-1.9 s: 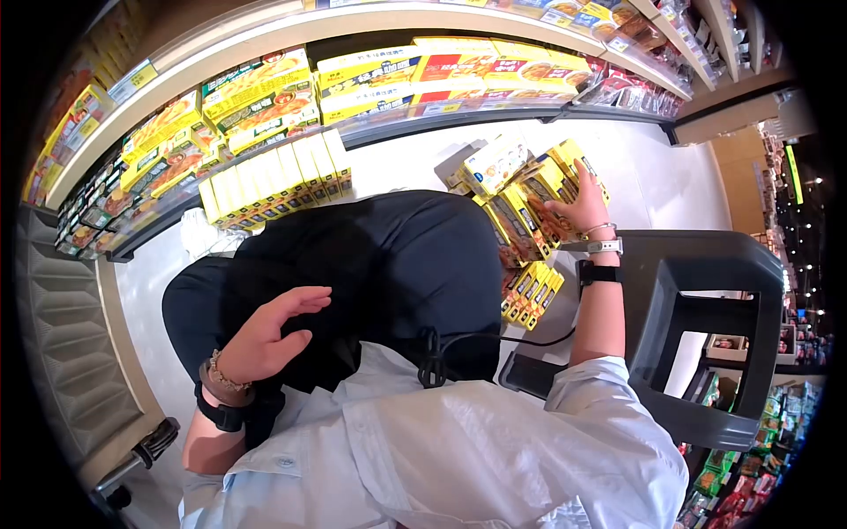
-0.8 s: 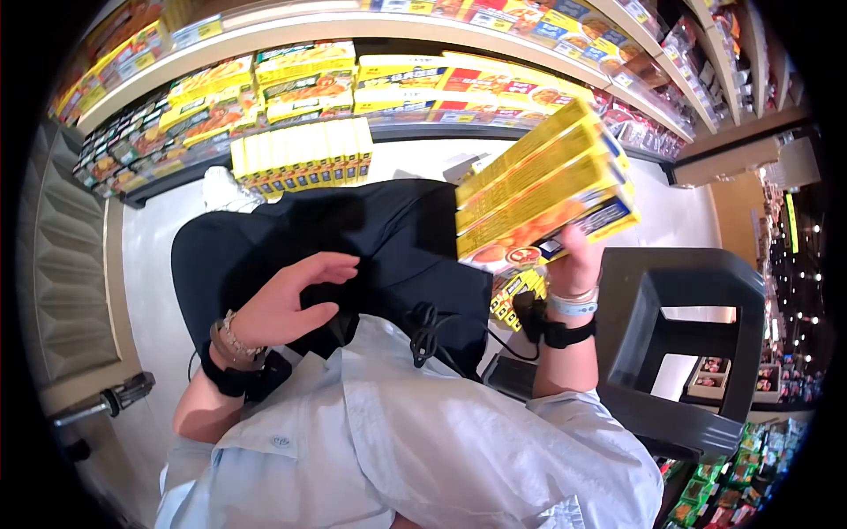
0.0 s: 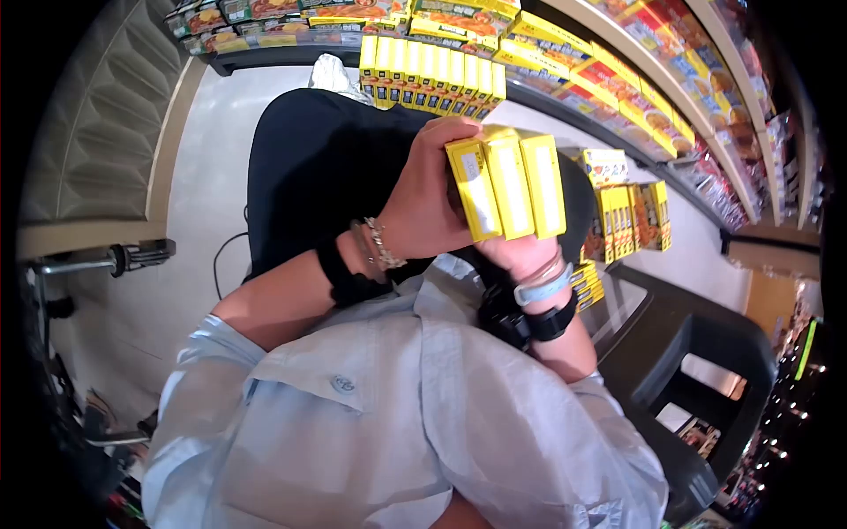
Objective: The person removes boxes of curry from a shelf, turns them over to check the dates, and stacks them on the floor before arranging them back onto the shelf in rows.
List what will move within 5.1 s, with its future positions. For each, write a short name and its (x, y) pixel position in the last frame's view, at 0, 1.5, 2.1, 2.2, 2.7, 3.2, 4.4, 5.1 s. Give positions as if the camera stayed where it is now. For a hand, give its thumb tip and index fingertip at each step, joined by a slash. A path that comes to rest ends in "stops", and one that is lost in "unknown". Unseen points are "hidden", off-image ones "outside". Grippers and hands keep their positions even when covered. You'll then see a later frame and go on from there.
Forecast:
bunch of three yellow curry boxes: (506, 185) (473, 133) (487, 128) (502, 117) (533, 93) (509, 92) (512, 93) (517, 96)
left hand: (502, 213)/(470, 124) (472, 197)/(440, 127) (478, 201)/(462, 132) (477, 205)/(452, 113) (461, 184)/(460, 120) (460, 178)/(468, 132) (463, 175)/(474, 159) (462, 180)/(474, 167)
right hand: (522, 158)/(489, 143) (477, 203)/(486, 115) (476, 176)/(514, 97) (507, 154)/(552, 80) (534, 88)/(562, 68) (519, 96)/(517, 98) (494, 121)/(499, 116) (646, 160)/(669, 149)

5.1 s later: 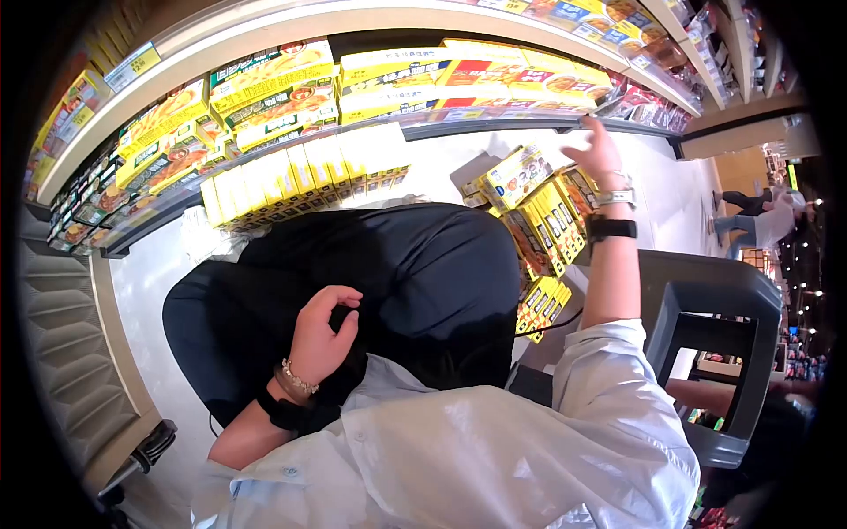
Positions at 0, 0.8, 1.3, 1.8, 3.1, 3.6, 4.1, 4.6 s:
pair of yellow curry boxes: (580, 192) (477, 212) (331, 354) (325, 380) (347, 309) (444, 147) (410, 144) (420, 147)
left hand: (353, 312)/(357, 295) (349, 355)/(337, 311) (362, 427)/(262, 360) (365, 407)/(263, 393) (371, 357)/(293, 243) (347, 311)/(320, 243) (346, 307)/(327, 242) (345, 306)/(327, 242)
right hand: (561, 147)/(583, 118) (518, 185)/(473, 151) (347, 282)/(298, 294) (347, 307)/(309, 350) (373, 343)/(322, 291) (474, 166)/(449, 127) (420, 164)/(393, 113) (452, 164)/(426, 104)

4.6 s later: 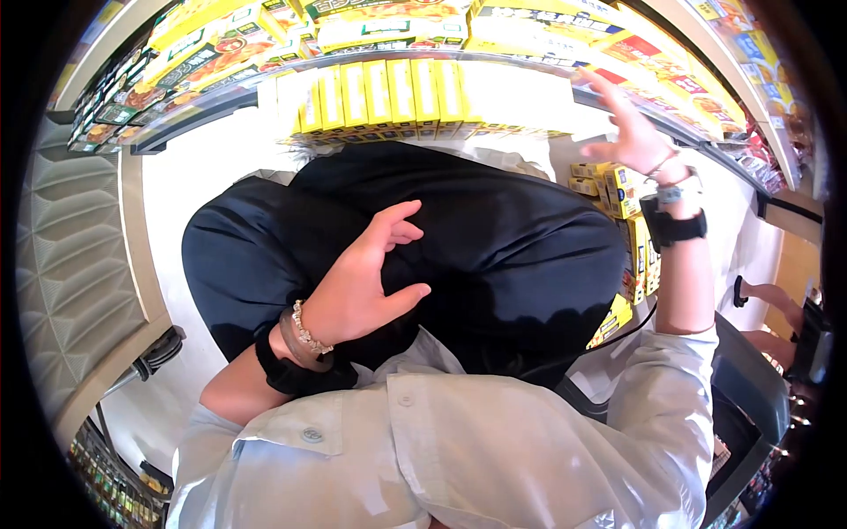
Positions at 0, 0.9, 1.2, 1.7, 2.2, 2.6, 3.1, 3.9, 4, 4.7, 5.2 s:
bunch of three yellow curry boxes: (673, 235) (673, 235) (674, 228) (674, 222) (733, 234) (694, 339) (407, 380) (395, 335) (399, 325) (395, 438) (818, 233)
left hand: (421, 288)/(420, 202) (416, 274)/(417, 199) (414, 270)/(415, 196) (416, 274)/(417, 196) (418, 274)/(420, 201) (442, 364)/(426, 255) (427, 388)/(321, 350) (414, 337)/(362, 259) (416, 339)/(364, 258) (397, 435)/(339, 401) unknown
right hand: (587, 148)/(582, 66) (673, 230)/(696, 204) (674, 236)/(691, 196) (664, 227)/(686, 189) (712, 251)/(755, 234) (730, 311)/(717, 264) (450, 313)/(391, 317) (440, 389)/(400, 305) (440, 352)/(381, 262) (412, 413)/(406, 424) unknown

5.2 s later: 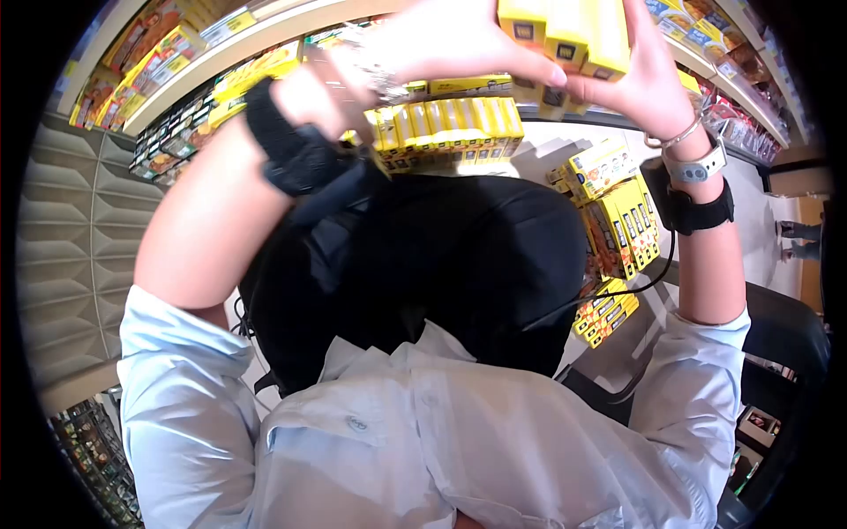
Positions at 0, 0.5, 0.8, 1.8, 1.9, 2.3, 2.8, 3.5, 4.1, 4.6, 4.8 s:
bunch of three yellow curry boxes: (564, 40) (564, 107) (560, 112) (539, 122) stops
single yellow curry box: (600, 168) (600, 168) (600, 168) (600, 168) (600, 168) (600, 168) (600, 168) (590, 164) (605, 200) (504, 190) (467, 212)
left hand: (565, 81)/outside (564, 124)/(549, 73) (567, 135)/(552, 83) (534, 139)/(526, 96) (535, 140)/(527, 96) (538, 136)/(535, 94) (535, 137)/(547, 98) (533, 108)/(545, 68) (570, 230)/(594, 146) (493, 239)/(477, 142) (467, 256)/(447, 155)
right hand: (561, 87)/outside (564, 132)/(567, 78) (564, 129)/(559, 93) (556, 128)/(545, 104) (555, 127)/(544, 105) (550, 123)/(540, 107) (565, 119)/(558, 93) (602, 166)/(590, 134) (616, 266)/(647, 127) (605, 232)/(641, 185) (608, 234)/(644, 188)

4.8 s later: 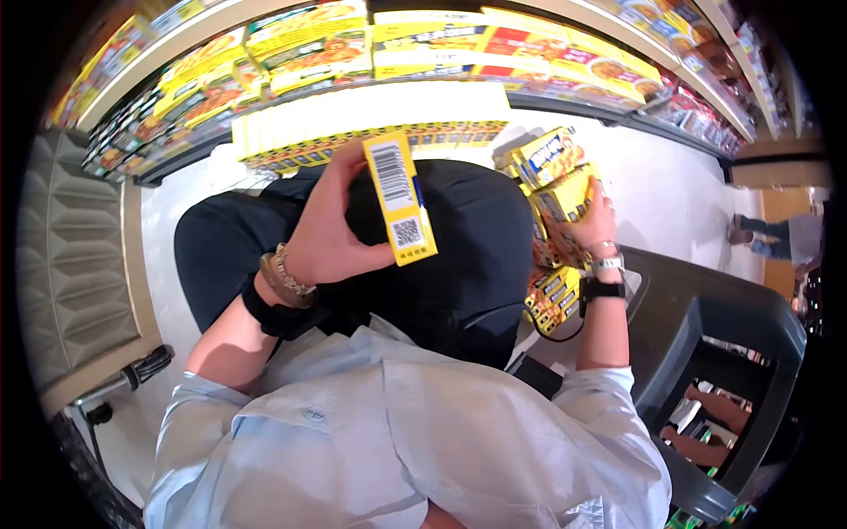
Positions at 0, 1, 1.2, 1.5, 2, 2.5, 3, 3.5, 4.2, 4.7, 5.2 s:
single yellow curry box: (397, 197) (323, 275) (322, 287) (320, 255) (315, 256) (312, 270) (288, 291) (300, 297) (282, 274) (267, 261) (82, 254)
bunch of four yellow curry boxes: (565, 205) (390, 238) (398, 246) (383, 267) (379, 271) (383, 265) (362, 269) (360, 305) (339, 291) (334, 269) (121, 246)
left hand: (402, 244)/(379, 137) (297, 227)/(346, 231) (287, 230)/(338, 237) (282, 218)/(321, 230) (288, 220)/(317, 239) (295, 228)/(330, 241) (276, 270)/(307, 250) (306, 310)/(272, 246) (264, 264)/(311, 259) (246, 246)/(316, 232) (66, 248)/(94, 211)
right hand: (559, 220)/(597, 174) (421, 214)/(370, 207) (425, 239)/(379, 232) (416, 251)/(363, 248) (401, 257)/(351, 253) (391, 255)/(342, 247) (386, 261)/(335, 260) (335, 288)/(347, 238) (304, 254)/(319, 237) (269, 229)/(281, 210) (72, 216)/(88, 215)

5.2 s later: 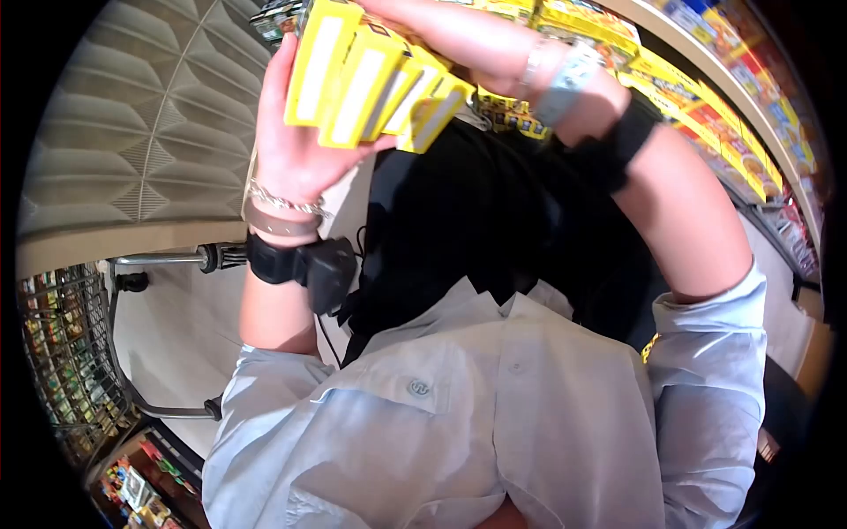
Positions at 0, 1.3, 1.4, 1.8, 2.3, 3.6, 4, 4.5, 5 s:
single yellow curry box: (319, 66) (362, 87) (362, 88) (341, 83) (330, 81) (329, 68) (337, 62) (356, 60) (366, 66)
bunch of four yellow curry boxes: (394, 93) (376, 127) (375, 125) (370, 109) (362, 98) (352, 88) (354, 89) (360, 93) (370, 105)
left hand: (284, 47)/(370, 32) (352, 73)/(348, 70) (353, 73)/(349, 69) (335, 62)/(343, 73) (317, 80)/(324, 83) (314, 97)/(319, 84) (316, 87)/(321, 75) (324, 86)/(342, 73) (327, 89)/(340, 78)
right hand: (364, 8)/(347, 33) (373, 69)/(362, 102) (373, 70)/(361, 104) (370, 74)/(362, 101) (366, 71)/(362, 89) (358, 61)/(357, 77) (360, 53)/(346, 74) (363, 55)/(348, 76) (369, 57)/(389, 71)

